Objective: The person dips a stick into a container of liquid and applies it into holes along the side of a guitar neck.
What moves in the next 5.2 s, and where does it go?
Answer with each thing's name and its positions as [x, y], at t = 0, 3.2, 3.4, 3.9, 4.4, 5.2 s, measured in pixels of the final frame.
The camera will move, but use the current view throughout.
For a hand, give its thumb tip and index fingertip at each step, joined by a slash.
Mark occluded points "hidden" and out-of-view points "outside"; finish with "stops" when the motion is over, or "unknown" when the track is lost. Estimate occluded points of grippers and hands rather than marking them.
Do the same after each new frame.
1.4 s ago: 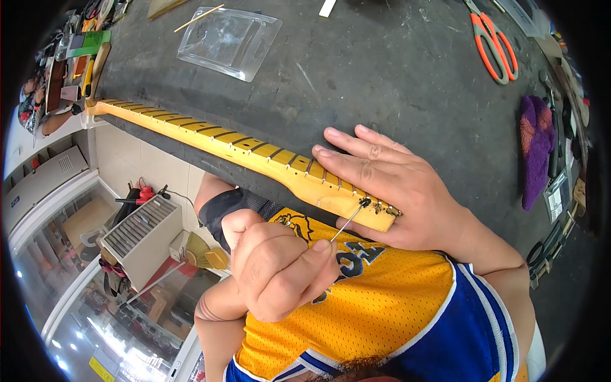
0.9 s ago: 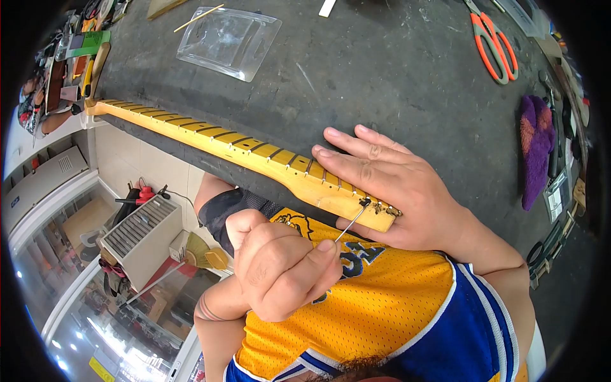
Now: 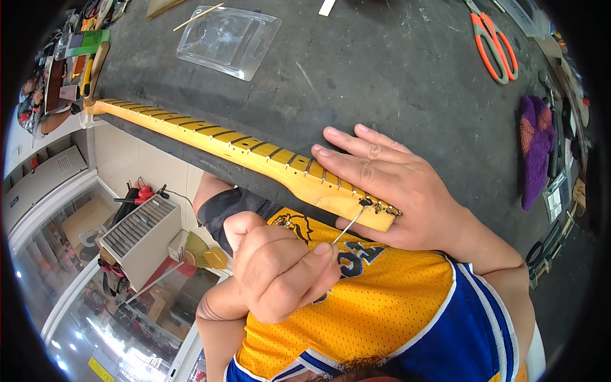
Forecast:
left hand: [325, 244]/[326, 246] [335, 245]/[339, 252] [327, 246]/[329, 253] [332, 247]/[338, 254] [333, 245]/[336, 251] [336, 246]/[334, 246]

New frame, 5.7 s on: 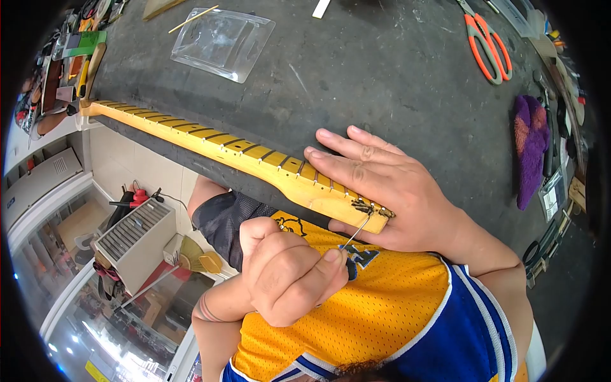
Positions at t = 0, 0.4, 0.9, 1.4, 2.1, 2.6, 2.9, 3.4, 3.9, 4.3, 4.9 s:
thin applicator stick: [355, 233] [346, 231] [353, 231] [346, 229] [343, 232] [353, 232] [355, 230] [354, 229] [354, 225] [350, 226] [340, 221]
left hand: [330, 250]/[336, 255] [322, 248]/[327, 256] [329, 247]/[335, 251] [322, 246]/[328, 252] [322, 247]/[323, 251] [328, 245]/[327, 249] [330, 242]/[328, 246] [326, 240]/[329, 246] [328, 238]/[329, 243] [324, 239]/[325, 245] [317, 236]/[316, 243]

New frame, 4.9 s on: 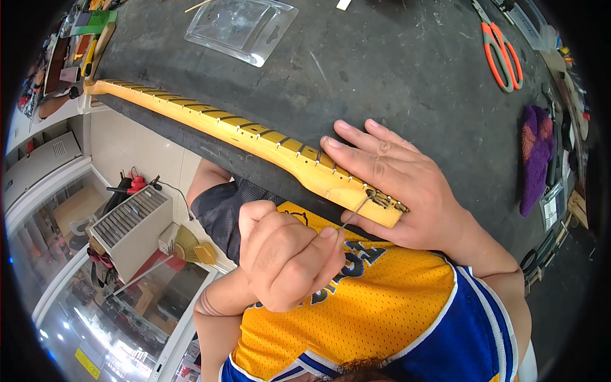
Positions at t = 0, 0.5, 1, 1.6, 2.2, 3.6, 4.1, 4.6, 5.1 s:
left hand: [328, 228]/[331, 234] [326, 227]/[328, 231] [327, 224]/[323, 224] [326, 228]/[328, 234] [326, 225]/[323, 224] stops

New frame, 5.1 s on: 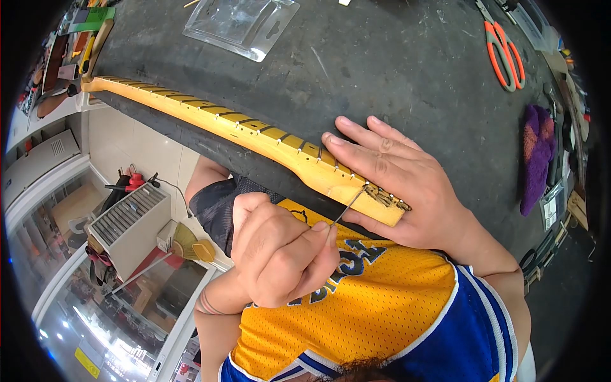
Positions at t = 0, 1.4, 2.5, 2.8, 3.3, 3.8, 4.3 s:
thin applicator stick: [348, 207] [347, 211] [352, 209] [360, 215] [347, 207] stops
left hand: [325, 223]/[325, 225] [325, 226]/[324, 227] [329, 227]/[331, 232] [334, 229]/[337, 234] [322, 223]/[321, 229] stops

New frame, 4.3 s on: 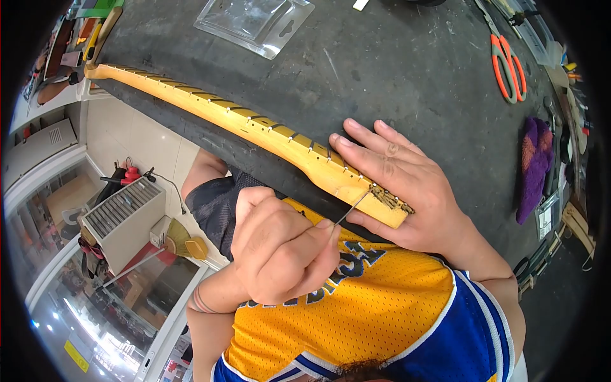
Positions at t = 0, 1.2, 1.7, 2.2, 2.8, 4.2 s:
thin applicator stick: [352, 208] outside hidden hidden outside [337, 200]
left hand: [326, 224]/[326, 229] outside outside outside outside [300, 209]/[288, 198]

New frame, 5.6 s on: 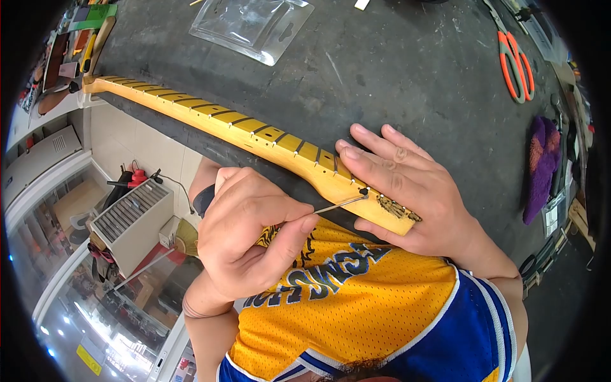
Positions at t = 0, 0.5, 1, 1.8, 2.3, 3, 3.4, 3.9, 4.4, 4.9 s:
left hand: [307, 216]/[299, 212] [308, 216]/[304, 210] [308, 215]/[304, 210] [308, 214]/[303, 209] [313, 219]/[313, 212] [310, 220]/[308, 216] [310, 214]/[306, 210] [306, 219]/[303, 214] [305, 223]/[299, 222] [317, 225]/[315, 222]

